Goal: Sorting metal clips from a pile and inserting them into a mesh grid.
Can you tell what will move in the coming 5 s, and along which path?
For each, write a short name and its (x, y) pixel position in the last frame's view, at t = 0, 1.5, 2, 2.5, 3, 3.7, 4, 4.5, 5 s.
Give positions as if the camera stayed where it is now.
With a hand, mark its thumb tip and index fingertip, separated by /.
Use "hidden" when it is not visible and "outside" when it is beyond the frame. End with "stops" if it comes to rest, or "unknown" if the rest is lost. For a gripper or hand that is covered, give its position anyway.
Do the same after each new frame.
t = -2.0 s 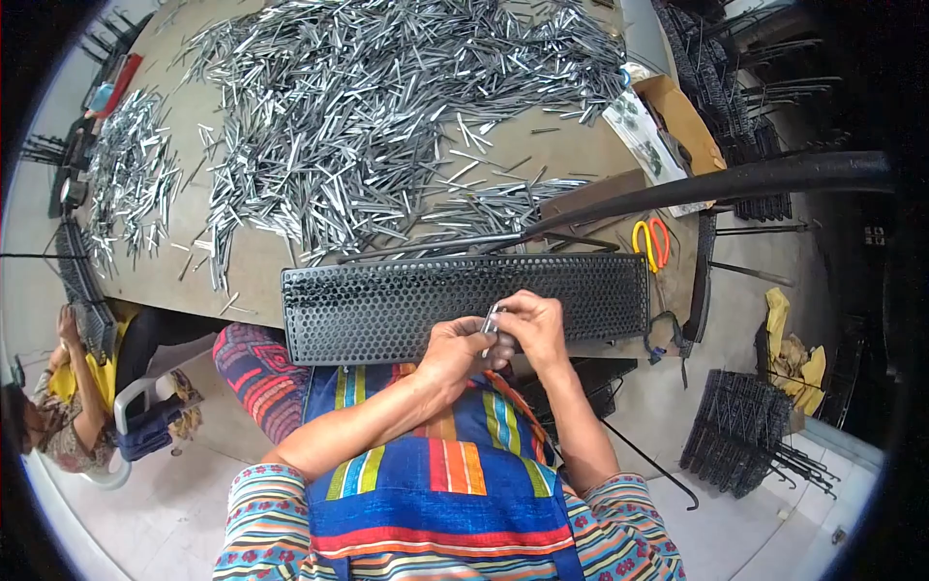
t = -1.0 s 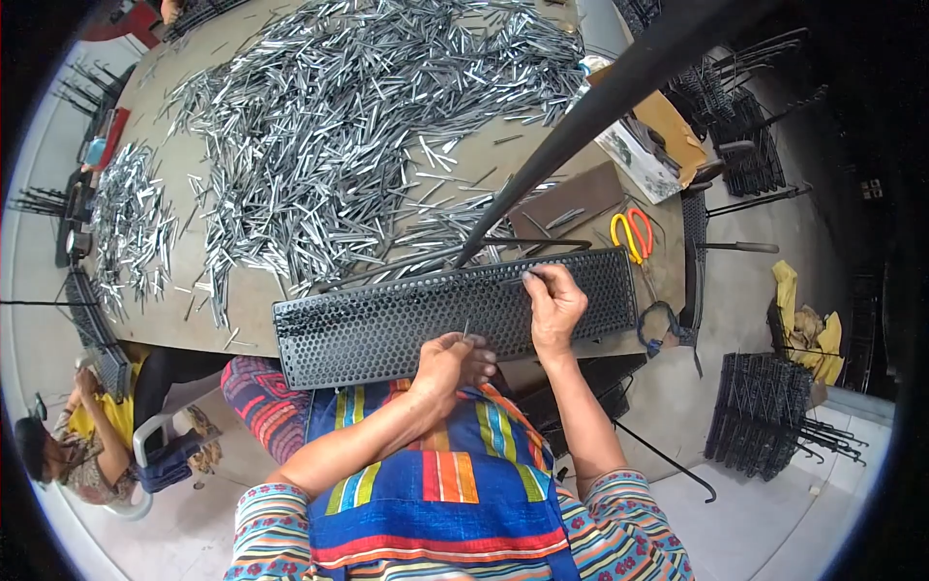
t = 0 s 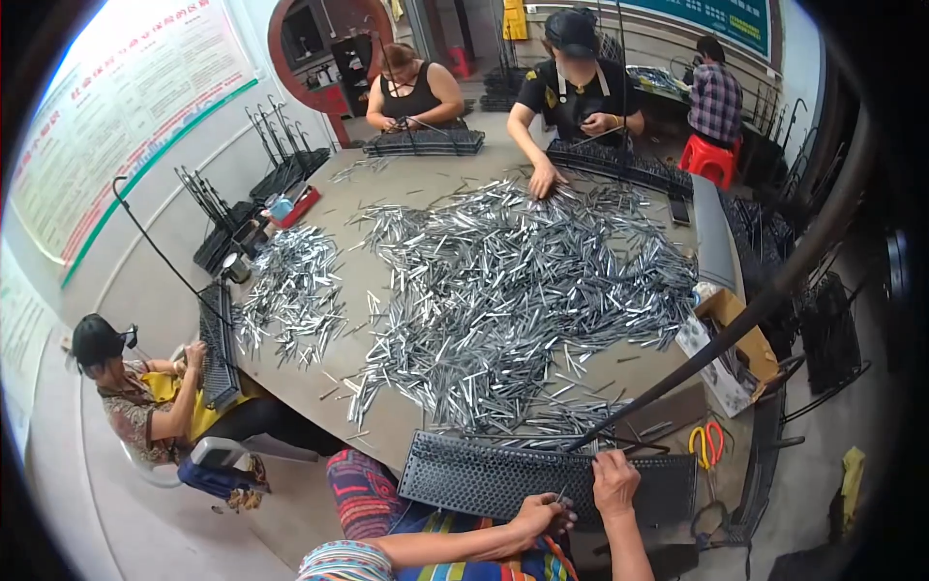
left hand: (562, 507)/(572, 504) (543, 503)/(552, 494) (543, 508)/(552, 494) (536, 511)/(547, 497) (467, 410)/(459, 360) (521, 373)/(502, 328) (522, 386)/(521, 345) (521, 381)/(522, 345) (518, 397)/(521, 376)
right hand: (598, 464)/(600, 460) (630, 465)/(631, 463) (614, 463)/(617, 458) (618, 463)/(621, 457) (612, 473)/(619, 463) stops

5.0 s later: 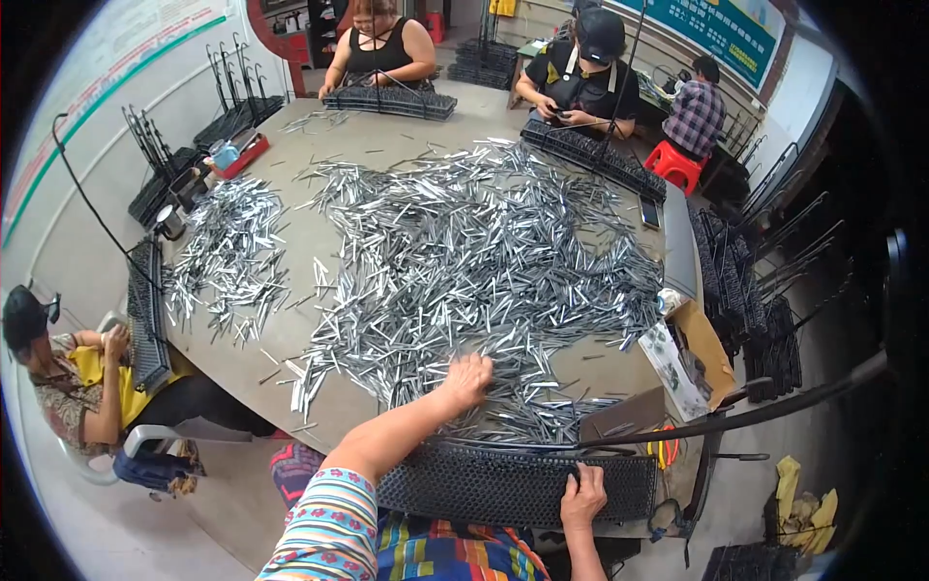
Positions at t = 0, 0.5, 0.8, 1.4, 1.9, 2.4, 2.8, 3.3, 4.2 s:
large bundle of metal clips: hidden (485, 353) (532, 353) (545, 355) (526, 334) (555, 335) (520, 353) (534, 382) (366, 404)
left hand: (476, 388)/(481, 367) (491, 332)/(482, 327) (545, 344)/(541, 332) (568, 347)/(555, 335) (542, 325)/(529, 320) (578, 339)/(567, 326) (527, 332)/(528, 334) (544, 406)/(550, 384) (379, 407)/(371, 390)
right hand: (573, 477)/(580, 467) (627, 463)/(628, 459) (581, 361)/(582, 345) (540, 376)/(543, 366) (540, 375)/(540, 348) (579, 320)/(559, 328) (573, 331)/(568, 335) (559, 334)/(540, 341) (531, 512)/(531, 508)

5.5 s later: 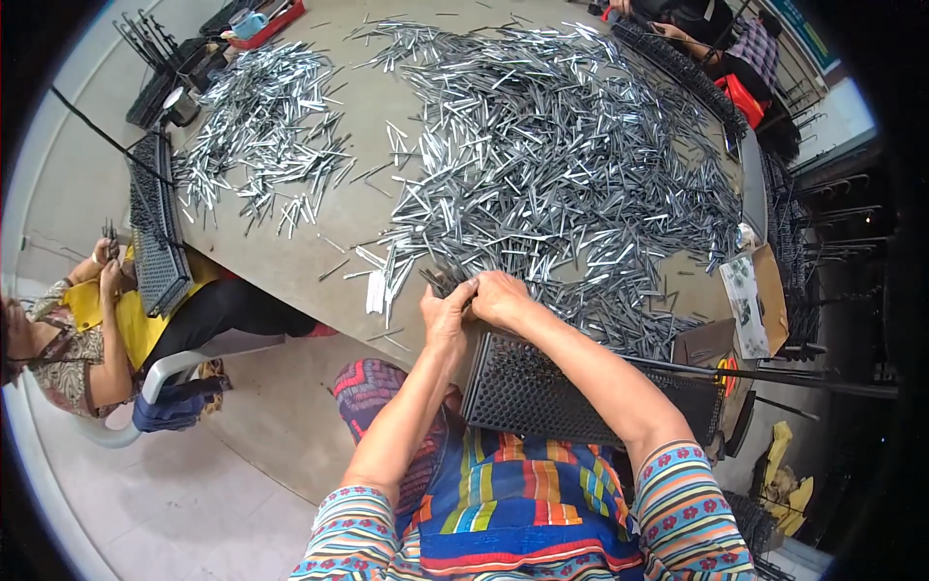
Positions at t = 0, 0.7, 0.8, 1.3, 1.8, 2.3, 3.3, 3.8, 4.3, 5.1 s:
large bundle of metal clips: (447, 283) (502, 257) (507, 256) (538, 416) (551, 462) (553, 448) (551, 445) (556, 444) (550, 448) (545, 457)
left hand: (472, 283)/(461, 274) (503, 233)/(499, 220) (522, 245)/(513, 230) (552, 432)/(558, 413) (566, 474)/(568, 458) (566, 457)/(569, 443) (565, 454)/(566, 437) (568, 456)/(568, 441) (565, 460)/(565, 445) (557, 468)/(557, 456)
right hand: (470, 312)/(481, 300) (544, 241)/(526, 248) (553, 236)/(520, 239) (541, 364)/(522, 344) (580, 443)/(571, 428) (578, 441)/(579, 437) (574, 441)/(580, 431) (578, 446)/(580, 444) (576, 444)/(575, 441) (605, 383)/(607, 378)

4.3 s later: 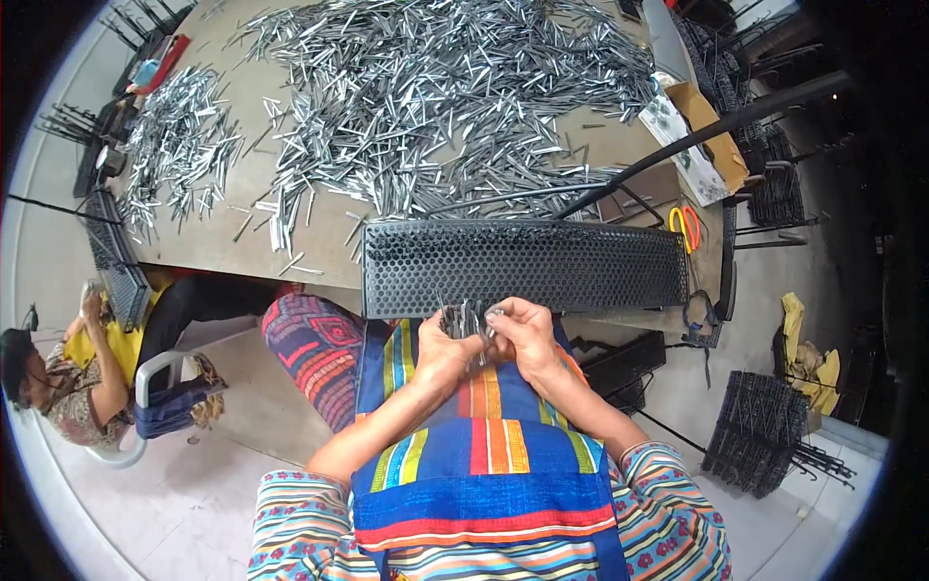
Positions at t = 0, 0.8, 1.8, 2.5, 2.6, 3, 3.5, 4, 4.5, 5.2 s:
large bundle of metal clips: (463, 327) (459, 338) (472, 317) (470, 318) (470, 316) (470, 313) (477, 313) (473, 309) (476, 305) (477, 318)
left hand: (485, 339)/(479, 321) (475, 348)/(473, 335) (492, 328)/(488, 309) (493, 321)/(489, 311) (493, 320)/(489, 311) (494, 321)/(493, 314) (499, 321)/(500, 312) (493, 317)/(492, 305) (497, 313)/(492, 301) (499, 335)/(495, 324)
right hand: (491, 317)/(491, 315) (505, 244)/(505, 238) (496, 260)/(496, 250) (488, 303)/(490, 302) (488, 301)/(489, 297) (495, 304)/(496, 301) (502, 304)/(501, 301) (520, 245)/(521, 239) (509, 254)/(509, 246) (537, 242)/(539, 238)

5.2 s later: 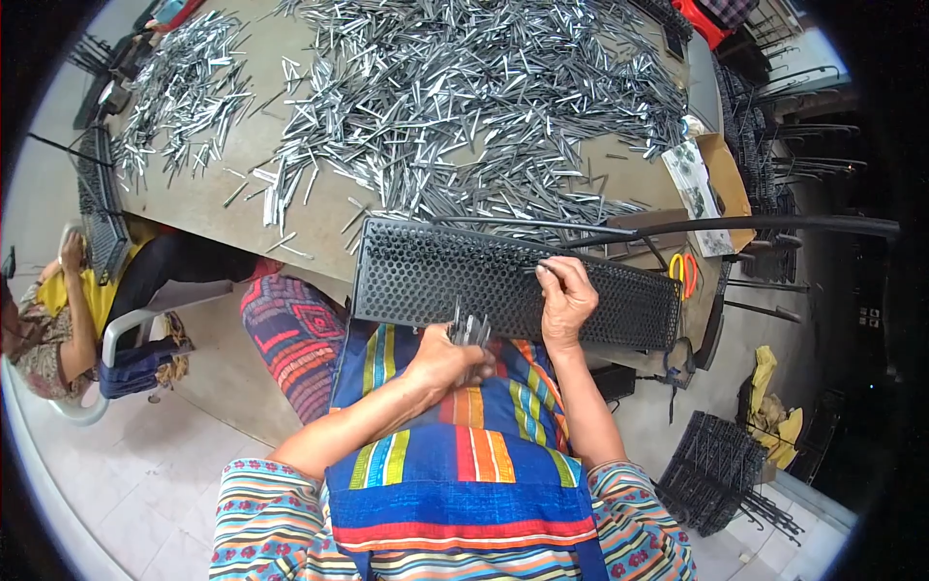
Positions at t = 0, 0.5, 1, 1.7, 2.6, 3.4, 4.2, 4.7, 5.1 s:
large bundle of metal clips: (469, 336) (461, 337) (453, 337) (440, 338) (422, 328) (423, 320) (429, 325) (433, 341) (433, 358)
left hand: (488, 356)/(486, 344) (482, 352)/(477, 341) (477, 347)/(476, 336) (459, 346)/(460, 338) (438, 334)/(439, 325) (443, 325)/(443, 316) (448, 330)/(450, 324) (447, 351)/(448, 342) (449, 370)/(451, 361)
right hand: (543, 269)/(546, 264) (529, 272)/(532, 264) (478, 329)/(480, 326) (463, 325)/(463, 323) (459, 272)/(458, 261) (446, 304)/(446, 301) (451, 305)/(452, 303) (487, 273)/(484, 269) (479, 265)/(480, 258)

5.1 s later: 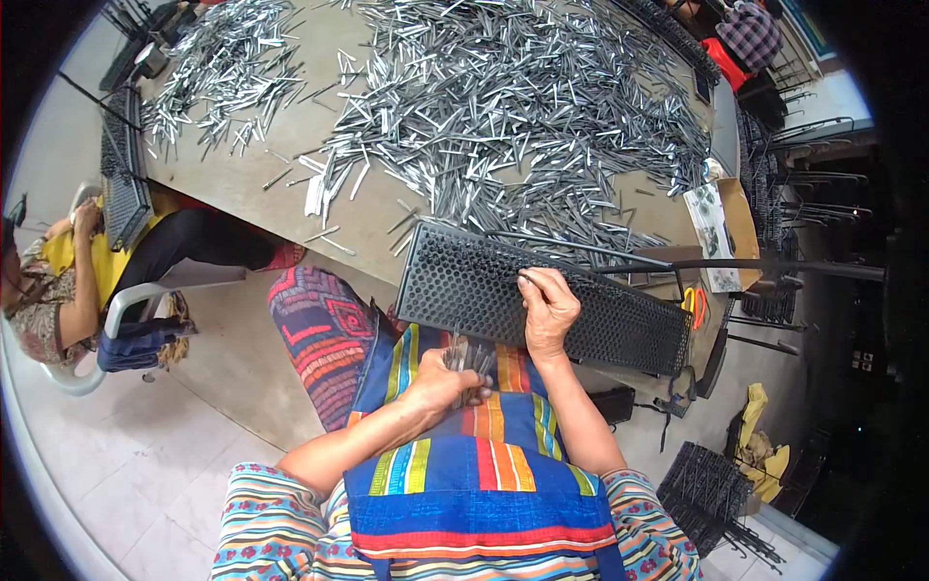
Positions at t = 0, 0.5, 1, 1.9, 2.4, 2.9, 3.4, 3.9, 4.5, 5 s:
large bundle of metal clips: (469, 365) (465, 345) (466, 338) (476, 342) (486, 339) (482, 333) (485, 332) (491, 340) (488, 370) (485, 359)
left hand: (484, 378)/(486, 369) (482, 354)/(484, 344) (484, 344)/(485, 336) (497, 349)/(501, 342) (502, 348)/(505, 342) (500, 338)/(499, 332) (500, 338)/(504, 331) (510, 348)/(516, 340) (504, 387)/(506, 380) (500, 368)/(502, 363)
right hand: (522, 280)/(523, 274) (515, 281)/(515, 273) (511, 278)/(512, 272) (500, 338)/(499, 337) (511, 327)/(510, 323) (535, 282)/(538, 277) (518, 310)/(518, 305) (513, 333)/(512, 331) (555, 286)/(557, 280) (542, 288)/(546, 283)

